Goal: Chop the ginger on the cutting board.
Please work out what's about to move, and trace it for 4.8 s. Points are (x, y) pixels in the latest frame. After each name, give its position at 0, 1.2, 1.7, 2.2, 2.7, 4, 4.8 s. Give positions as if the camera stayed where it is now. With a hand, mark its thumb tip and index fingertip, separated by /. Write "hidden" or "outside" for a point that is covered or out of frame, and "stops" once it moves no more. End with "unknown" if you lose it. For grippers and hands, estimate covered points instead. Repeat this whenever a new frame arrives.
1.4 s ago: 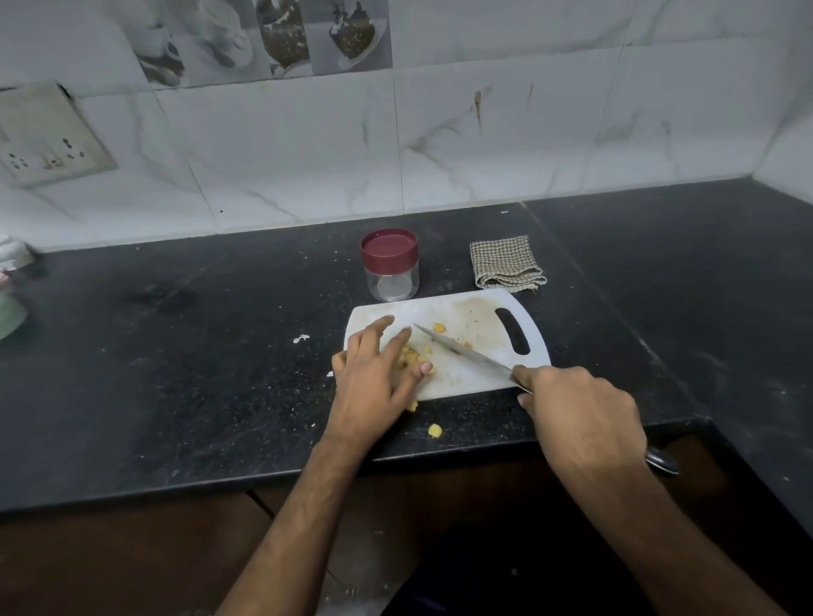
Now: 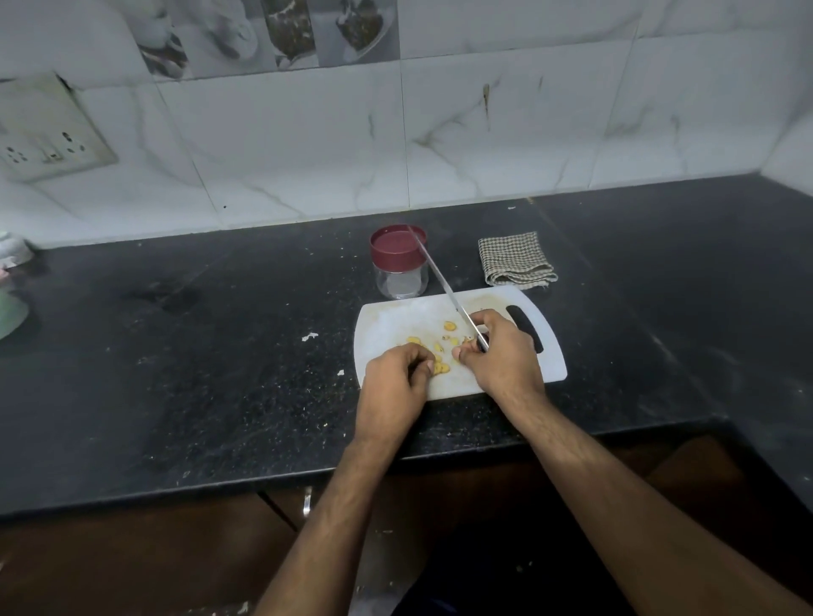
steel kitchen knife: (456, 302) (413, 369) (430, 346) (405, 371) (394, 372) (402, 367) (393, 365)
small stack of ginger slices: (432, 366) (387, 367) stops
left hand: (428, 361)/(433, 365) (387, 368)/(382, 358) (390, 370)/(385, 353) (386, 370)/(383, 364) stops
right hand: (456, 345)/(468, 319) (437, 397)/(439, 397) (453, 372)/(456, 371) (440, 404)/(434, 394) (449, 437)/(429, 393) (459, 420)/(430, 385) (451, 415)/(420, 384)

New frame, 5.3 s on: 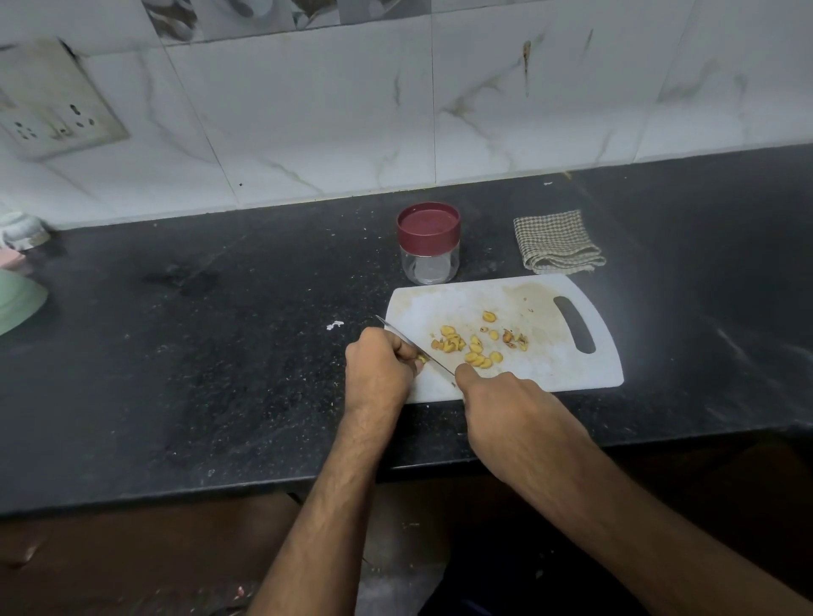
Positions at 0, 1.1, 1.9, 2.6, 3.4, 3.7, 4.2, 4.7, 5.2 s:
steel kitchen knife: (432, 359) (427, 364) (431, 364) (450, 367) (433, 364) (421, 358) (426, 364) (426, 364) (415, 354)
right hand: (487, 403)/(458, 374) (481, 422)/(457, 387) (477, 419)/(460, 386) (480, 407)/(474, 390) (475, 422)/(458, 395) (470, 411)/(447, 382) (475, 421)/(452, 390) (476, 424)/(453, 389) (461, 406)/(443, 376)

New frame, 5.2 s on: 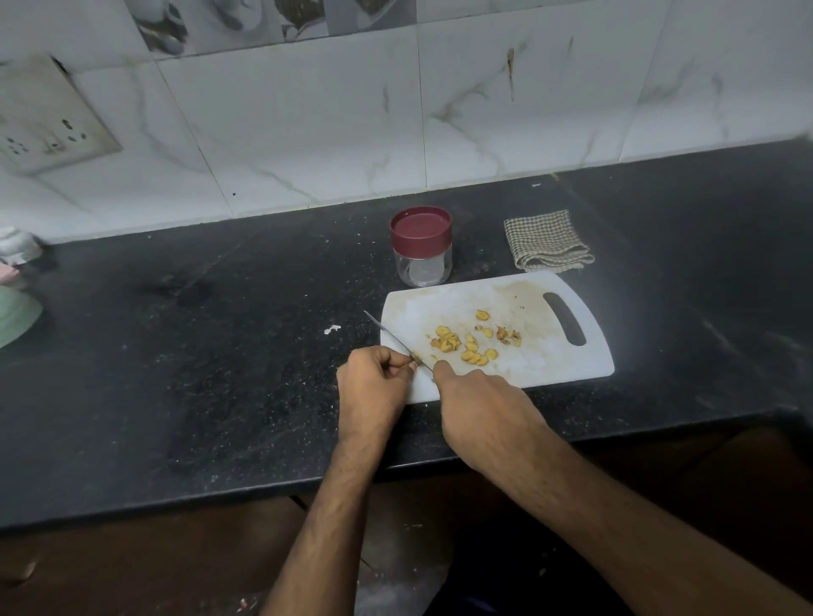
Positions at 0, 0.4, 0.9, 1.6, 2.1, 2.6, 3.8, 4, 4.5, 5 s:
steel kitchen knife: (412, 353) (439, 345) (426, 354) (468, 372) (479, 358) (472, 353) (466, 338) (473, 334) (480, 338) (480, 341)
small stack of ginger slices: (415, 362) (416, 359) (416, 365) hidden hidden hidden (415, 315) stops
left hand: (411, 363)/(415, 370) (405, 364)/(412, 367) (410, 365)/(412, 367) (421, 364)/(428, 316) (440, 350)/(411, 342) (402, 347)/(411, 352) (436, 346)/(427, 349) (430, 346)/(430, 354) (410, 305)/(414, 312) (451, 343)/(442, 338)
right hand: (459, 402)/(440, 374) (470, 385)/(460, 357) (452, 398)/(448, 374) (533, 406)/(503, 388) (509, 383)/(502, 369) (502, 377)/(491, 362) (493, 361)/(485, 336) (495, 356)/(490, 328) (501, 358)/(496, 334) (502, 363)/(499, 337)

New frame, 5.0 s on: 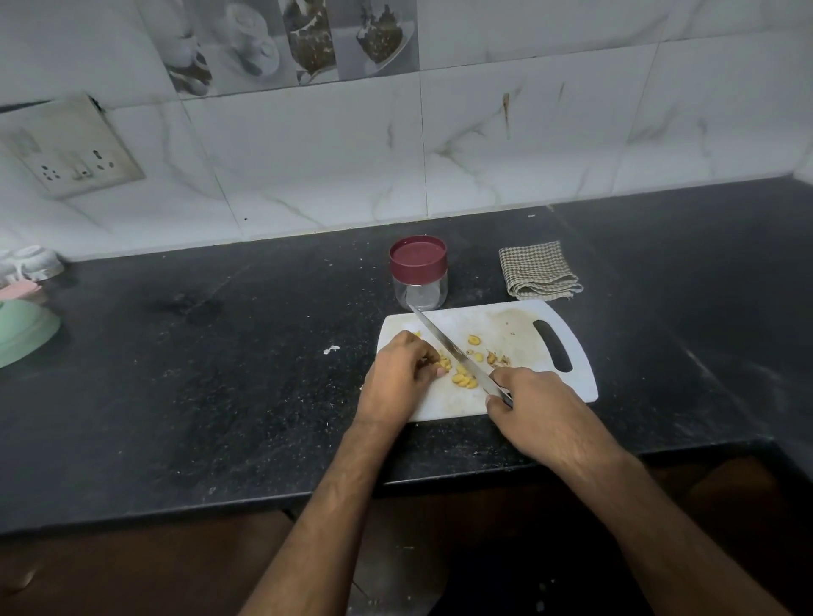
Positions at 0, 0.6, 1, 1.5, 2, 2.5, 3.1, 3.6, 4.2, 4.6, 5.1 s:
steel kitchen knife: (469, 365) (442, 374) (444, 377) (435, 383) (425, 387) (423, 385) (423, 383) (424, 386) (423, 386) (412, 373) (411, 375)
small stack of ginger slices: (434, 366) (423, 382) stops
left hand: (443, 366)/(435, 360) (428, 379)/(413, 377) (417, 382)/(423, 370) (423, 387)/(415, 378) (415, 385)/(415, 392) (415, 383)/(412, 392) (414, 383)/(415, 388) (414, 383)/(413, 386) (409, 383)/(411, 387) stops
right hand: (488, 387)/(487, 362) (467, 398)/(468, 397) (463, 403)/(466, 405) (461, 418)/(458, 409) (471, 445)/(456, 417) (468, 437)/(451, 411) (472, 440)/(451, 410) (475, 446)/(454, 415) (472, 442)/(452, 413) (457, 422)/(439, 399) (453, 424)/(437, 403)

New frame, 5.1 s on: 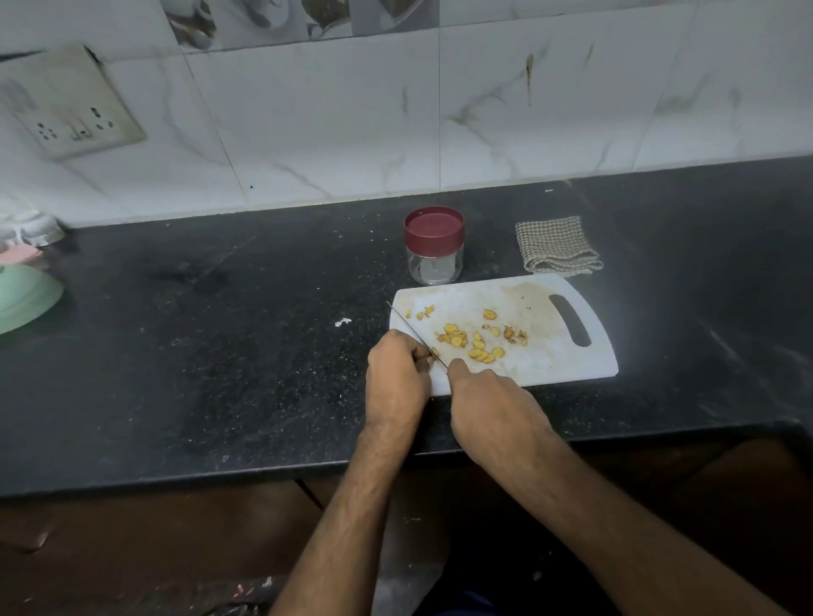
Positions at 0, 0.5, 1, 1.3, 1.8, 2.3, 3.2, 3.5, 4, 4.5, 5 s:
steel kitchen knife: (428, 348) (439, 360) (437, 361) (429, 351) (454, 361) (482, 335) (480, 327) (491, 320) (483, 321) (490, 331) (490, 331)
left hand: (422, 357)/(422, 365) (412, 361)/(421, 362) (415, 360)/(421, 362) (418, 360)/(423, 364) (419, 370)/(416, 319) (449, 351)/(433, 338) (414, 320)/(422, 313) (419, 295)/(424, 292) (429, 302)/(429, 296) (453, 339)/(455, 328) (436, 312)/(437, 306)
right hand: (472, 399)/(455, 377) (480, 425)/(468, 391) (473, 423)/(464, 395) (461, 395)/(453, 377) (470, 388)/(478, 361) (502, 368)/(510, 347) (503, 357)/(507, 342) (512, 352)/(517, 332) (507, 352)/(510, 336) (513, 365)/(517, 348) (511, 364)/(516, 345)

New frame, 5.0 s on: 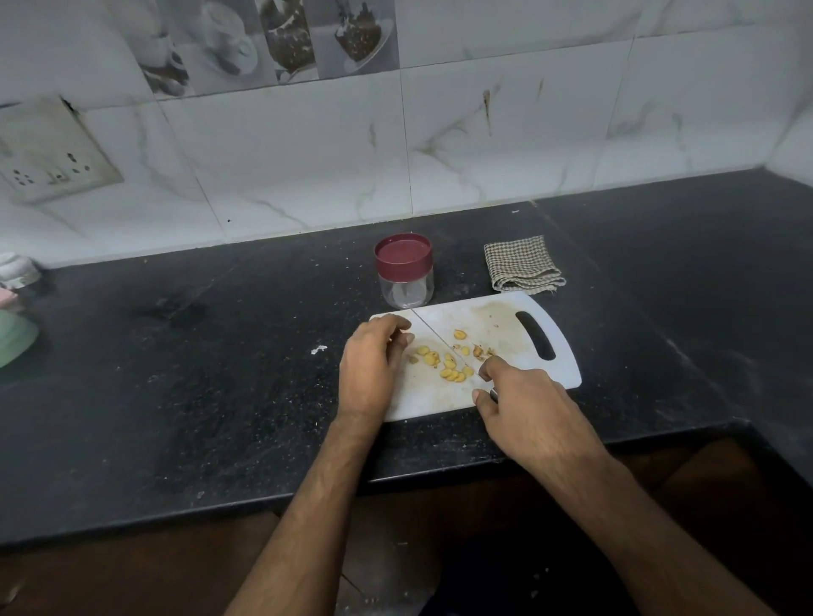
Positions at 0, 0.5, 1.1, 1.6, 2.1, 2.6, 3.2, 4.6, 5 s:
steel kitchen knife: (455, 352) (430, 373) (425, 381) (421, 386) (416, 387) (406, 387) (397, 378) (390, 374) (402, 386)
left hand: (406, 335)/(407, 330) (389, 375)/(396, 382) (401, 381)/(394, 365) (392, 379)/(392, 370) (395, 380)/(393, 375) (396, 380)/(396, 377) stops
right hand: (475, 383)/(480, 364) (448, 401)/(457, 402) (444, 408)/(449, 406) (440, 412)/(445, 411) (435, 413)/(439, 409) (444, 430)/(437, 414) (443, 430)/(422, 402) (435, 423)/(417, 394) (454, 436)/(429, 408)

